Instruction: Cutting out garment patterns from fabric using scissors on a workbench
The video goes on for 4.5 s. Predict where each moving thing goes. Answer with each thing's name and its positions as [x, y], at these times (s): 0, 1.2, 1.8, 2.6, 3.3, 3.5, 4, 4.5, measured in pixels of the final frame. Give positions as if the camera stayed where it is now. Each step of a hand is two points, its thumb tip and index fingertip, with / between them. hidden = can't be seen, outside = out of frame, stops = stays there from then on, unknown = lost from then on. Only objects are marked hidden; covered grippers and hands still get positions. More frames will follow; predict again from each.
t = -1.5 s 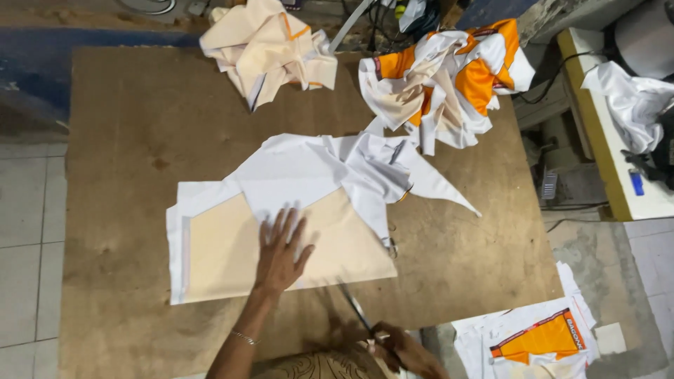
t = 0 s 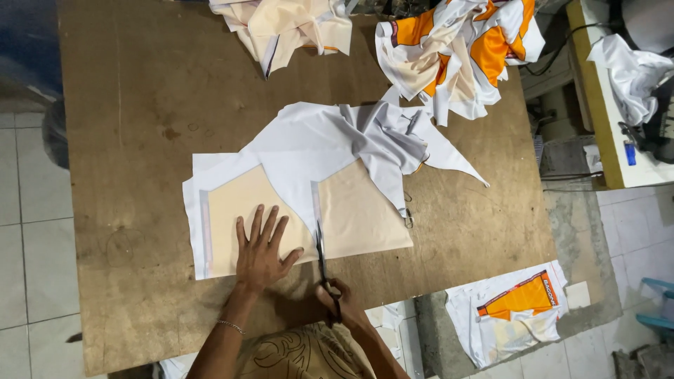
black-handled tailor scissors: [323, 268] [317, 227] [322, 214] [328, 293] [329, 287] [326, 270] [320, 251] [313, 235]
right hand: [315, 289]/[316, 288] [312, 241]/[315, 245] [319, 223]/[324, 237] [324, 316]/[321, 311] [323, 310]/[328, 306] [321, 301]/[331, 286] [316, 283]/[332, 264] [321, 261]/[329, 248]

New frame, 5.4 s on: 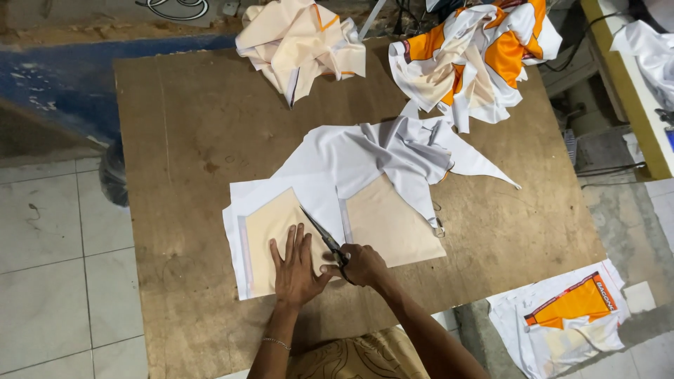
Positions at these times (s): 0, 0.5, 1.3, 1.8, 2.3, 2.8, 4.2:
black-handled tailor scissors: [332, 244] [315, 234] [316, 219] [318, 174] [310, 173] [294, 186] [313, 238]
left hand: [330, 263]/[311, 235] [334, 266]/[306, 234] [338, 267]/[306, 235] [338, 269]/[323, 236] [339, 268]/[324, 237] [339, 268]/[324, 237] [320, 258]/[313, 234]
right hand: [336, 266]/[334, 258] [304, 254]/[317, 246] [314, 238]/[331, 234] [345, 186]/[328, 163] [339, 178]/[326, 163] [323, 196]/[314, 177] [320, 269]/[334, 244]

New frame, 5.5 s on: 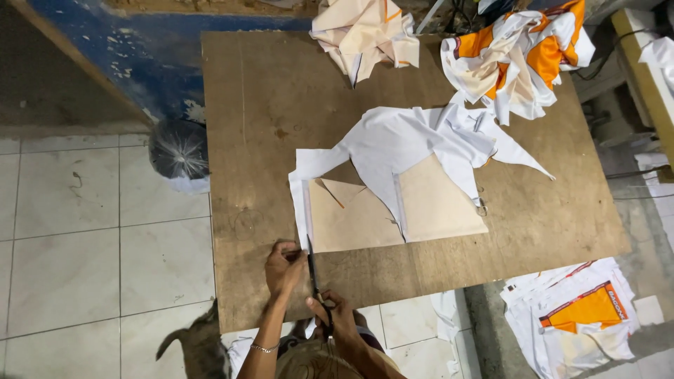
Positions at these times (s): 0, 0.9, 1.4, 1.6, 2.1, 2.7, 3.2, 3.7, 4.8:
black-handled tailor scissors: [315, 286] [311, 234] [312, 217] [312, 214] [358, 187] [464, 217] [478, 196] [507, 197] [466, 247]
white fabric remnant: [405, 145] [410, 141] [411, 139] [413, 138] [420, 142] [414, 142] [418, 148] [433, 157] [446, 153]
folded cream sleeve piece: [437, 203] [437, 203] [437, 203] [437, 203] [437, 203] [437, 203] [464, 204] [482, 206] [489, 199]
left hand: [304, 251]/[297, 247] [302, 254]/[292, 248] [303, 254]/[294, 249] [302, 253]/[292, 248] [291, 177]/[278, 170] [381, 189]/[372, 182] [428, 198]/[406, 177] [419, 173]/[430, 164] [437, 217]/[433, 212]
right hand: [306, 297]/[314, 304] [308, 242]/[311, 263] [306, 218]/[311, 241] [304, 215]/[315, 236] [350, 203]/[357, 198] [471, 233]/[472, 220] [495, 215]/[493, 193] [522, 218]/[523, 195] [463, 256]/[460, 271]

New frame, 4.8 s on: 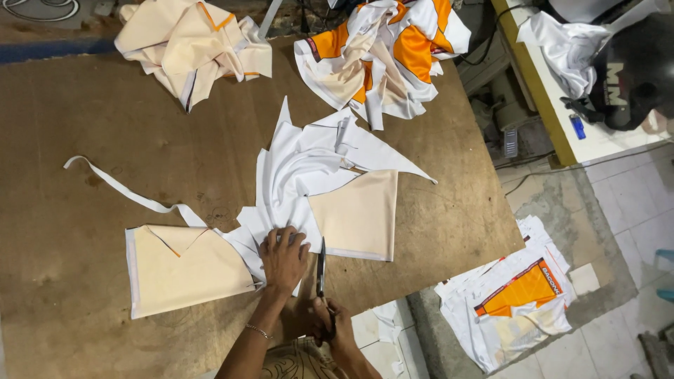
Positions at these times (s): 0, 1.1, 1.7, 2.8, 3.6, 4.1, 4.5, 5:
black-handled tailor scissors: [321, 284] [329, 252] [325, 237] [381, 214] [347, 212] [425, 172] [441, 178] [441, 178]
folded cream sleeve piece with turned corner: [184, 270] [184, 270] [184, 270] [184, 270] [206, 105] [125, 40] hidden hidden
folded cream sleeve piece: [356, 216] [356, 216] [356, 216] [356, 216] [226, 116] [143, 46] hidden hidden
white fabric sheet with orange sleeve prints: [355, 68] [355, 68] [355, 68] [355, 68] [355, 68] [355, 68] [362, 86] [272, 155]
left hand: [307, 245]/[303, 240] [308, 243]/[304, 233] [307, 246]/[301, 234] [226, 343]/[192, 315] [222, 122]/[200, 110] [377, 141]/[373, 120] [381, 178]/[379, 184] [79, 124]/[67, 159]
right hand: [314, 298]/[315, 314] [323, 262]/[327, 273] [317, 246]/[327, 255] [375, 232]/[384, 220] [350, 239]/[355, 226] [420, 195]/[424, 183] [389, 147]/[381, 112] [365, 98]/[365, 86]

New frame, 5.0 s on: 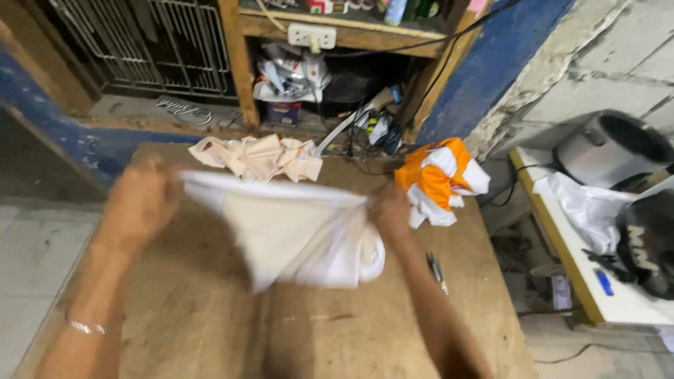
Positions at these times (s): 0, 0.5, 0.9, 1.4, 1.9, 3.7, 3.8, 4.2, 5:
white fabric sheet with orange sleeve prints: [295, 232] [293, 214] [223, 300] [293, 302] [220, 264] [239, 318] [269, 354] [281, 321] [277, 238]
left hand: [178, 171]/[161, 190] [13, 225]/[31, 205] [84, 340]/[95, 314] [86, 311]/[80, 314] [233, 215]/[224, 205] [108, 367]/[106, 362] unknown
right hand: [379, 204]/[380, 195] [389, 257]/[407, 242] [283, 317]/[301, 305] [402, 310]/[412, 303] [280, 318]/[278, 308] [376, 311]/[381, 304] [415, 376]/[419, 359] [438, 276]/[448, 291] [420, 291]/[418, 289]

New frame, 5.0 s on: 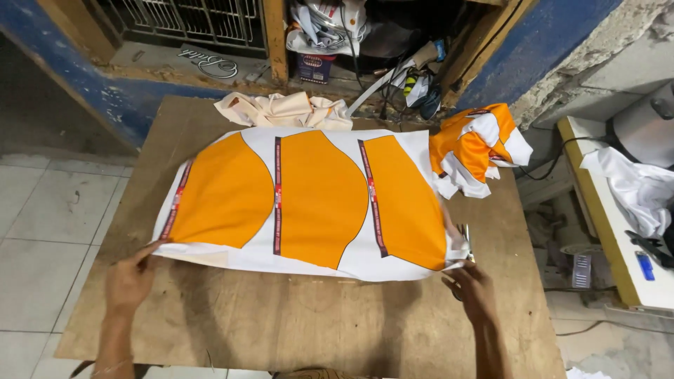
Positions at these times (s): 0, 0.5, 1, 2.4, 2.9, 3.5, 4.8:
white fabric sheet with orange sleeve prints: [307, 205] [312, 204] [309, 219] [312, 195] [309, 186] [309, 189] [284, 259]
left hand: [157, 258]/[161, 238] [216, 272]/[213, 254] [176, 288]/[172, 278] [177, 189]/[173, 195] [176, 179]/[175, 191] [190, 172]/[169, 167] [337, 293]/[331, 266]
right hand: [453, 267]/[450, 265] [426, 269]/[443, 265] [446, 280]/[443, 287] [442, 205]/[442, 197] [431, 188]/[432, 185] [431, 193]/[436, 181] [353, 295]/[360, 277]

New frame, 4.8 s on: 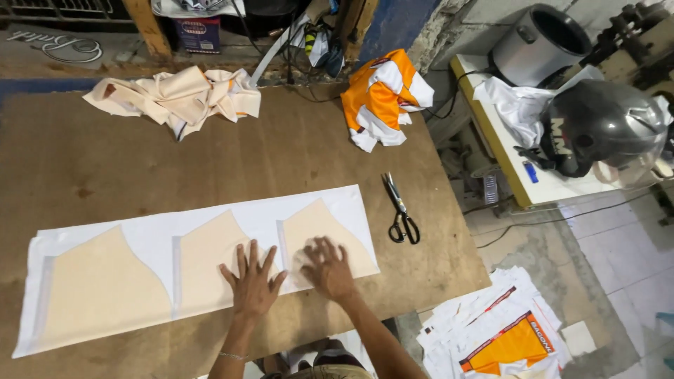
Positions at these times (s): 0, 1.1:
black-handled tailor scissors: [400, 211] [388, 300]
left hand: [285, 271]/[274, 246] [277, 256]/[258, 232]
right hand: [302, 268]/[304, 249] [374, 314]/[378, 326]

